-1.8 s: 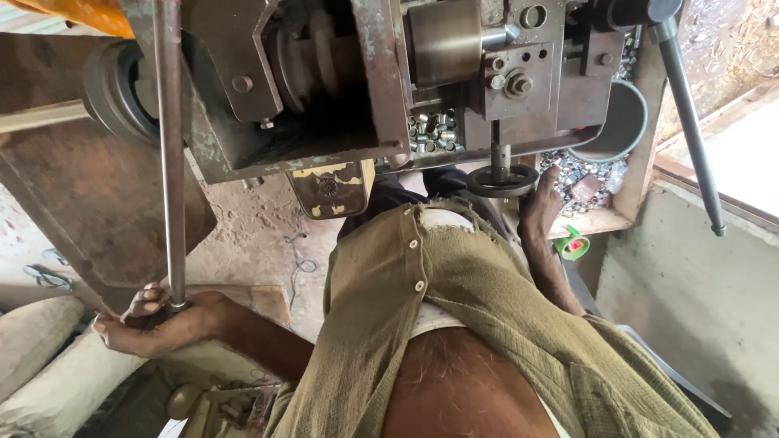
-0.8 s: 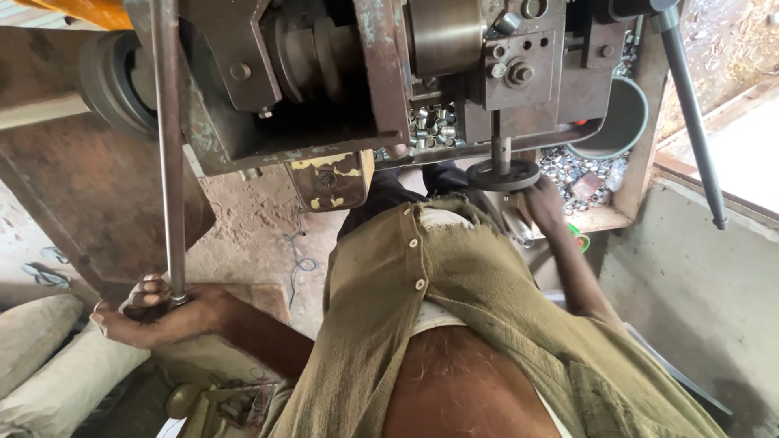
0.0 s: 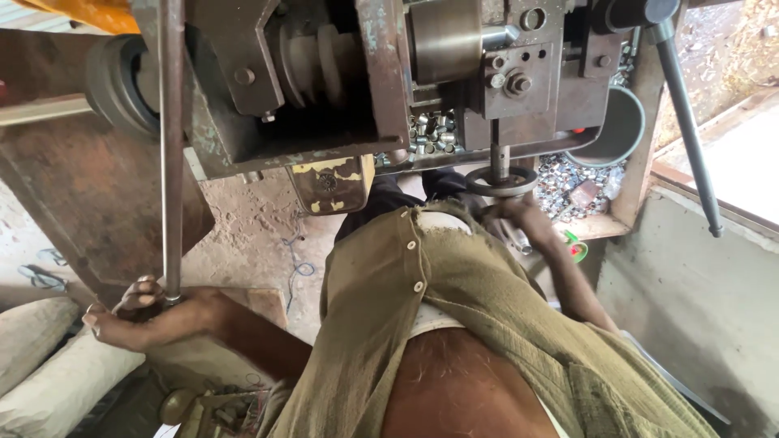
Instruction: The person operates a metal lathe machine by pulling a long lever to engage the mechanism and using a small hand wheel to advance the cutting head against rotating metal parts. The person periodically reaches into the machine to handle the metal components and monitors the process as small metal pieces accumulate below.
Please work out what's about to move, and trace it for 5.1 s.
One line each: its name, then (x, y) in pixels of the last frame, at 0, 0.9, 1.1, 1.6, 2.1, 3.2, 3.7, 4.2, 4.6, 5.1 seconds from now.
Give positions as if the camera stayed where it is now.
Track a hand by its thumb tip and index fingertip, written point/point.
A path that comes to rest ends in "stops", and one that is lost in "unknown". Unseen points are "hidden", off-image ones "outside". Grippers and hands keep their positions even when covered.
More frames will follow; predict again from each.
long steel lever: (172, 151) (174, 155) (174, 154) (175, 162) (197, 171) (185, 163) (180, 165) (181, 165) (181, 164) (196, 169)
left hand: (93, 325)/(99, 301) (101, 325)/(101, 301) (100, 326)/(102, 302) (111, 326)/(107, 300) (173, 301)/(143, 324) (147, 319)/(110, 314) (121, 334)/(101, 304) (108, 331)/(105, 303) (114, 327)/(103, 296) (169, 296)/(128, 331)
right hand: (504, 203)/(497, 200) (560, 176)/(520, 195) (564, 174)/(531, 201) (467, 188)/(466, 186) (487, 185)/(474, 179) (476, 201)/(479, 188) (560, 173)/(519, 179) (562, 170)/(529, 198) (472, 191)/(469, 192) (485, 194)/(470, 182)

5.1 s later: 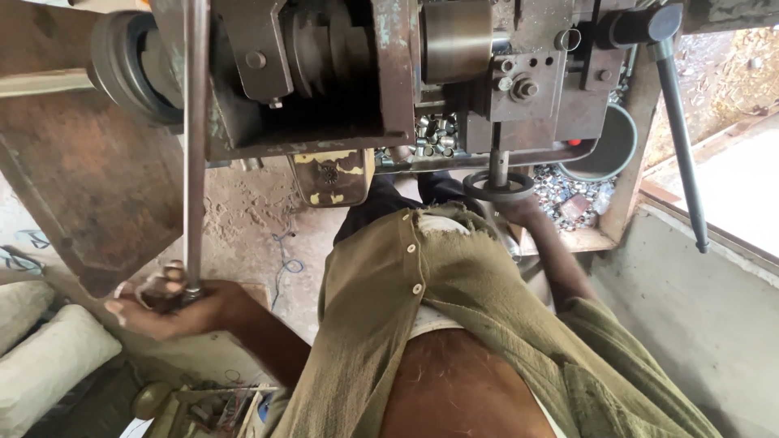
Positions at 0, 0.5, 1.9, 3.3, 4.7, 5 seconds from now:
long steel lever: (196, 148) (178, 142) stops
left hand: (159, 277)/(115, 310) (89, 306)/(93, 280) (109, 316)/(90, 284) (99, 310)/(101, 279) (88, 304)/(104, 280) (131, 286)/(87, 299)
right hand: (482, 195)/(467, 183) (516, 205)/(507, 196) (464, 196)/(466, 192) (523, 200)/(515, 185) (464, 191)/(459, 193) (487, 209)/(479, 200)

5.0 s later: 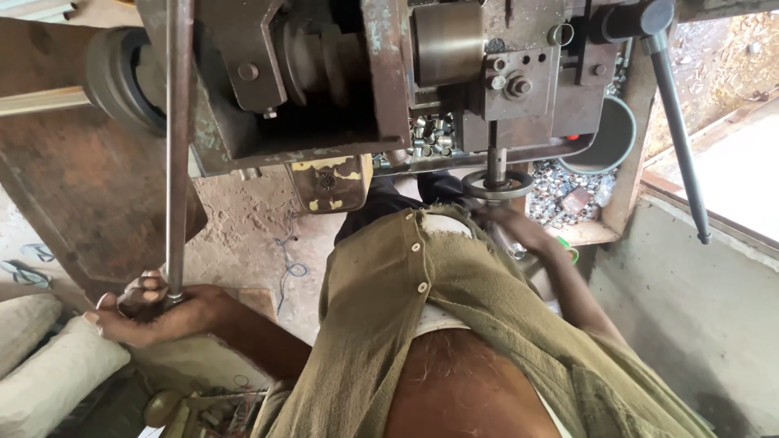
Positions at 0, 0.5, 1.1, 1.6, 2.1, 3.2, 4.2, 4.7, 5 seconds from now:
left hand: (136, 296)/(93, 311) (86, 313)/(101, 289) (88, 318)/(113, 295) (91, 319)/(114, 294) (90, 315)/(98, 290) (85, 311)/(100, 290) (83, 314)/(104, 292) (90, 309)/(106, 288) (169, 277)/(125, 316)
right hand: (490, 208)/(481, 200) (459, 203)/(465, 186) (522, 189)/(498, 203) (558, 180)/(527, 205) (475, 191)/(474, 189) (492, 193)/(484, 186) (558, 172)/(522, 201) (513, 190)/(504, 194) (470, 194)/(472, 191)

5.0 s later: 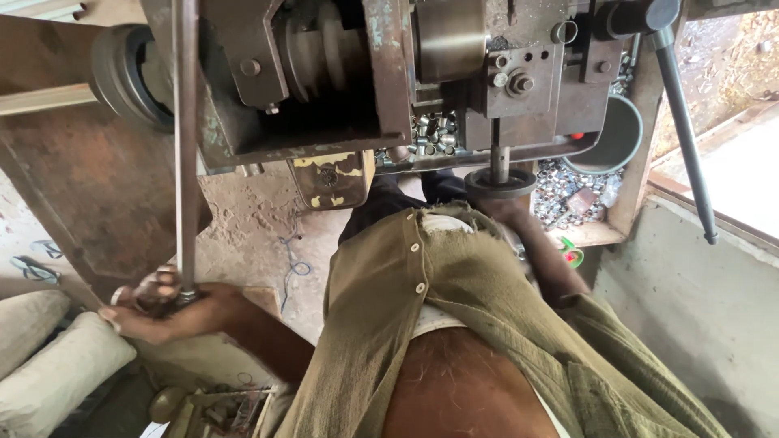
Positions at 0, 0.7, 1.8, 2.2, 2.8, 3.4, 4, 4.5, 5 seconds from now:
left hand: (172, 275)/(129, 314) (92, 315)/(113, 293) (100, 316)/(117, 293) (129, 312)/(96, 292) (185, 281)/(140, 320) (104, 319)/(114, 294) (133, 308)/(107, 299) (138, 307)/(103, 308) (144, 293)/(104, 306)
right hand: (473, 191)/(476, 189) (493, 189)/(494, 181) (565, 172)/(518, 181) (475, 188)/(479, 188) (492, 185)/(477, 185) (488, 190)/(476, 194) (562, 178)/(526, 203) (565, 166)/(514, 177) (523, 187)/(513, 188)

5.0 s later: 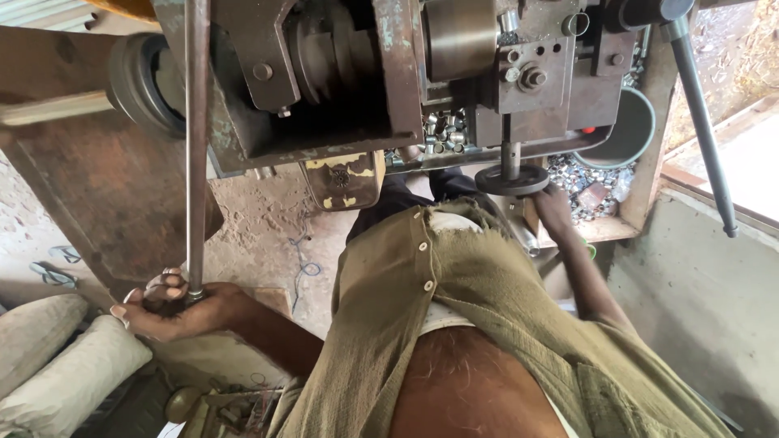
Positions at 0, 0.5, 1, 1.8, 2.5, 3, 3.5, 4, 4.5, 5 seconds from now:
long steel lever: (196, 150) (213, 154) (195, 148) (195, 149) (194, 143) (213, 146) (188, 148) stops
left hand: (161, 295)/(124, 308) (190, 285)/(152, 316) (128, 322)/(125, 290) (121, 323)/(134, 291) (124, 317)/(132, 290) (142, 320)/(156, 288) (108, 316)/(131, 297) (150, 310)/(116, 306) (115, 321)/(132, 294) (113, 311)/(134, 292)
right hand: (533, 186)/(523, 187) (502, 184)/(488, 181) (496, 184)/(489, 179) (574, 174)/(530, 181) (512, 180)/(508, 182) (514, 185)/(496, 182) (497, 187)/(495, 184) (566, 174)/(529, 193) (574, 171)/(536, 197) (487, 183)/(489, 186)

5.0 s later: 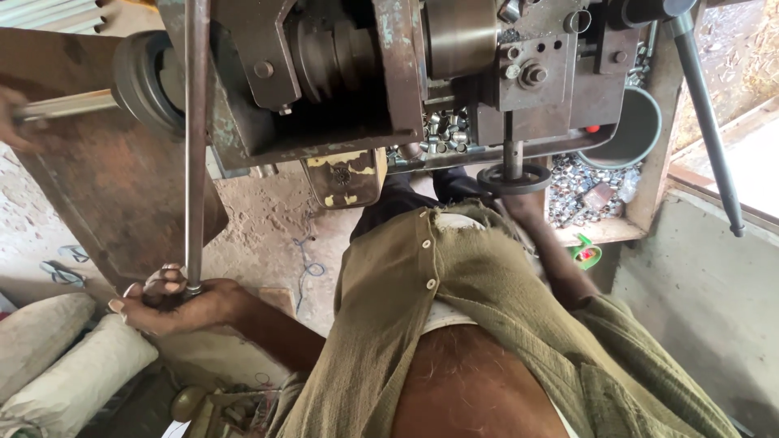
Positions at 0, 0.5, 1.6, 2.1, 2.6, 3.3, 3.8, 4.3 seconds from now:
left hand: (121, 308)/(141, 289) (149, 320)/(166, 292) (137, 315)/(115, 288) (131, 313)/(99, 294) (163, 300)/(123, 298) (173, 283)/(134, 313) (155, 299)/(120, 303) (157, 304)/(118, 305)
right hand: (491, 180)/(493, 184) (499, 179)/(484, 179) (576, 170)/(532, 176) (578, 166)/(543, 194) (481, 184)/(478, 185) (499, 187)/(493, 178) (477, 197)/(484, 194) (570, 165)/(530, 181)

